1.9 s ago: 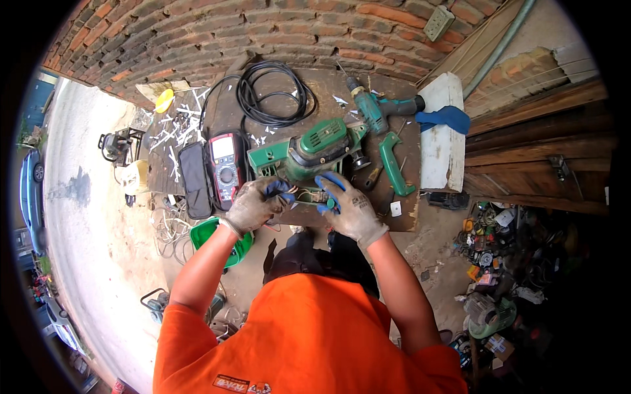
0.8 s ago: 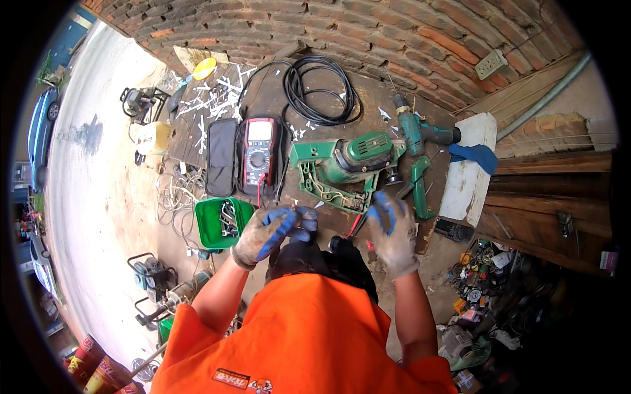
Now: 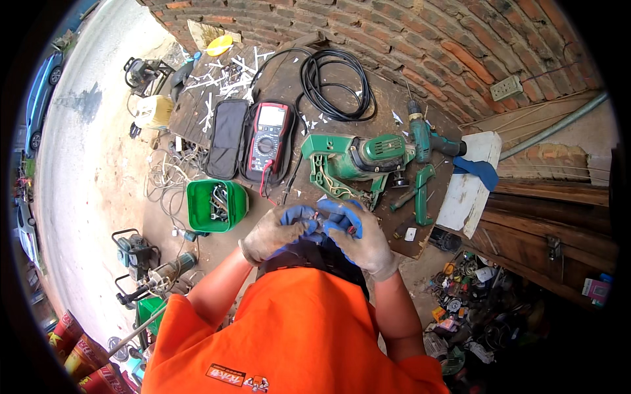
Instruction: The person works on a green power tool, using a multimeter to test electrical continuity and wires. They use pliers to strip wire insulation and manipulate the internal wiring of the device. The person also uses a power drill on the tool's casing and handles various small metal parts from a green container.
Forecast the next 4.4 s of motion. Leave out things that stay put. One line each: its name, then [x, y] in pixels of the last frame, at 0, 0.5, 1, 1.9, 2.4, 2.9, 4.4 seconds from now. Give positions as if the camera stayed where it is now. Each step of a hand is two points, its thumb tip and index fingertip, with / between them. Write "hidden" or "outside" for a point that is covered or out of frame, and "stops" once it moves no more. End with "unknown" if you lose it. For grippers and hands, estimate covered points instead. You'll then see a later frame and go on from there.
black power cord: [317, 219] [320, 217] [325, 229] [290, 208] [283, 184] [291, 183] [316, 175]
short piece of stripped wire: hidden hidden hidden [295, 215] [314, 207] [314, 203] [364, 206]
left hand: [311, 226]/[317, 219] [316, 218]/[320, 215] [325, 236]/[325, 226] [309, 191]/[305, 182] [298, 175]/[292, 163] [301, 167]/[301, 148] [308, 165]/[319, 150]
right hand: [326, 233]/[324, 203] [332, 227]/[330, 209] [331, 245]/[339, 240] [304, 222]/[304, 246] [345, 229]/[331, 242] [339, 230]/[327, 243] [415, 241]/[409, 246]

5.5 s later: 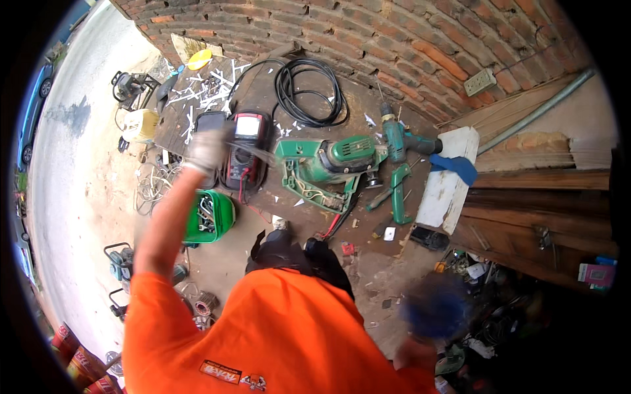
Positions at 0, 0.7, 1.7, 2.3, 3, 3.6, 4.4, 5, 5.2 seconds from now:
black power cord: [232, 144] [229, 152] [275, 209] [270, 181] [265, 213] [266, 216] hidden hidden hidden
short piece of stripped wire: [271, 161] [369, 201] [294, 187] [284, 148] [223, 201] hidden hidden hidden hidden
black-handled scissors: hidden hidden hidden hidden hidden hidden hidden [218, 215] [195, 214]
left hand: [246, 148]/[248, 137] [234, 178]/[245, 177] [268, 217]/[283, 216] [271, 175]/[283, 186] [241, 216]/[249, 207] [254, 220]/[263, 211] [271, 203]/[282, 196] [268, 202]/[276, 196] [268, 204]/[276, 198]
right hand: [422, 276]/[413, 295] [444, 213]/[432, 240] [332, 169]/[318, 185] [352, 172]/[342, 171] [298, 248]/[293, 246] [259, 246]/[254, 227] [207, 217]/[211, 215] [216, 219]/[223, 219] [196, 220]/[200, 218]

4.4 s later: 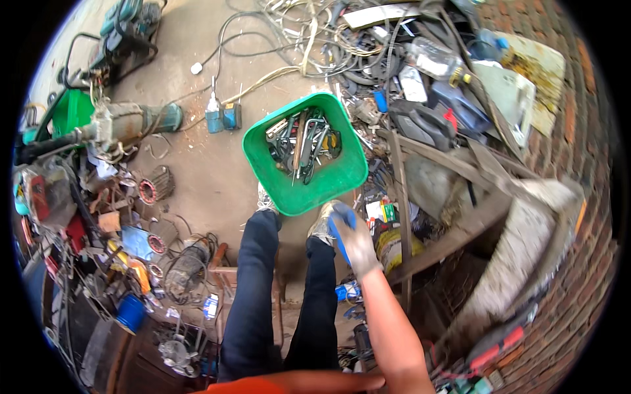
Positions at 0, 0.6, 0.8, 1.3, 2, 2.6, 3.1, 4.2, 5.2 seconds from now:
short piece of stripped wire: hidden hidden hidden hidden [466, 391] outside outside outside [534, 292]
black-handled scissors: hidden [316, 181] [328, 190] outside outside outside outside outside outside
left hand: [402, 312]/[407, 308] [392, 290]/[396, 285] [403, 315]/[407, 309] [421, 379]/[428, 371] [455, 393]/[465, 389] outside/[460, 389] outside/[450, 385] outside [524, 302]/[530, 282]
right hand: [335, 217]/[334, 210] [310, 183]/[313, 190] [323, 206]/[324, 199] outside outside outside outside outside outside

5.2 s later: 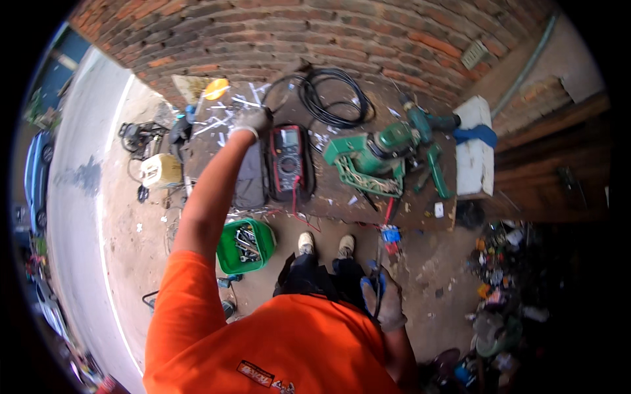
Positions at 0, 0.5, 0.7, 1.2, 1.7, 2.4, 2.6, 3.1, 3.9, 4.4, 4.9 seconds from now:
black power cord: [369, 200] [369, 200] [369, 203] [306, 191] [317, 217] [341, 189] [361, 226] [356, 257] [356, 254] [352, 274] [347, 292]
black-handled scissors: [379, 279] [379, 281] [383, 284] [347, 227] [342, 200] stops
wire-stripping pliers: hidden hidden hidden hidden hidden hidden hidden hidden [220, 254] [243, 245] [239, 245]
left hand: [276, 122]/[267, 119] [344, 221]/[358, 208] [362, 208]/[372, 198] [303, 199]/[311, 188] [312, 230]/[327, 213] [301, 176]/[311, 163] [319, 215]/[325, 192] [337, 267]/[343, 254] [311, 280]/[300, 265] [264, 254]/[264, 251] [250, 251]/[251, 254]
right hand: [366, 282]/[373, 264] [367, 281]/[375, 270] [369, 283]/[377, 269] [343, 235]/[359, 215] [321, 233]/[322, 231] [379, 251]/[371, 259] [394, 247]/[381, 258] [399, 241]/[376, 252] [373, 240]/[360, 245] [353, 252]/[348, 259] [351, 297]/[348, 300]

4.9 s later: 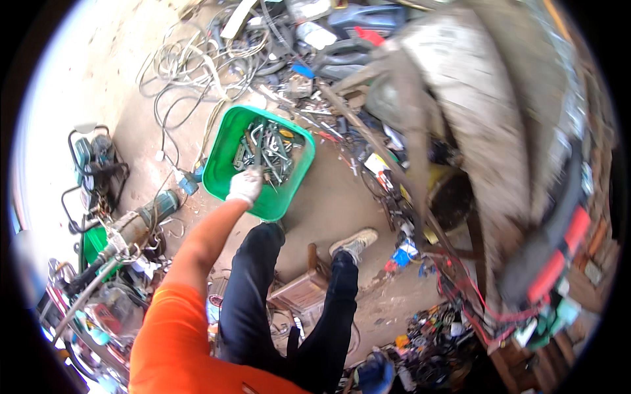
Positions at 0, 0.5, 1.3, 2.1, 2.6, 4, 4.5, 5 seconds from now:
black power cord: [418, 376] [398, 387] [460, 352] [503, 342] [497, 360] [514, 361] [512, 361] [509, 354]
wire-stripping pliers: [257, 161] outside outside [503, 383] [510, 376] outside outside [505, 391]
left hand: [260, 172]/[257, 174] [367, 370]/[365, 361] [461, 353]/[465, 344] [495, 356]/[496, 348] [498, 362]/[505, 349] [507, 374]/[510, 362] [506, 374]/[507, 362] [505, 367]/[507, 352]
right hand: [385, 354]/[376, 351] [395, 371]/[395, 355] [443, 381]/[449, 366] [484, 371]/[486, 355] [492, 369]/[501, 350] [487, 393]/[494, 378] [484, 381]/[482, 375] [487, 379]/[486, 366]

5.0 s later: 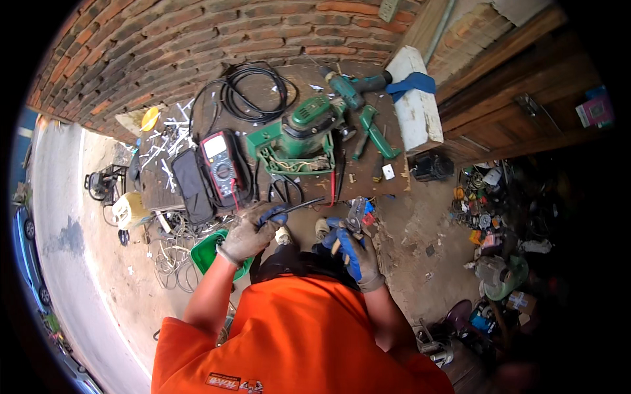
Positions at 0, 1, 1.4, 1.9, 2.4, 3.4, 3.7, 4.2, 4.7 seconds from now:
black power cord: [299, 206] [279, 186] [284, 161] [300, 187] [302, 215] [305, 217] [304, 216] [307, 220] [309, 219]
wire-stripping pliers: [354, 223] [351, 225] [349, 232] [324, 229] [313, 231] [314, 232] [314, 230] [316, 232] [307, 232]
left hand: [281, 221]/[280, 211] [271, 192]/[270, 182] [267, 168]/[268, 154] [281, 205]/[282, 190] [288, 226]/[294, 213] [296, 228]/[295, 216] [292, 227]/[295, 214] [297, 230]/[300, 216] [283, 230]/[289, 233]
right hand: [342, 230]/[332, 224] [337, 235]/[327, 232] [334, 241]/[326, 237] [313, 247]/[314, 220] [300, 247]/[296, 223] [303, 245]/[298, 243] [304, 246]/[298, 235] [307, 246]/[303, 246] [289, 246]/[292, 220]

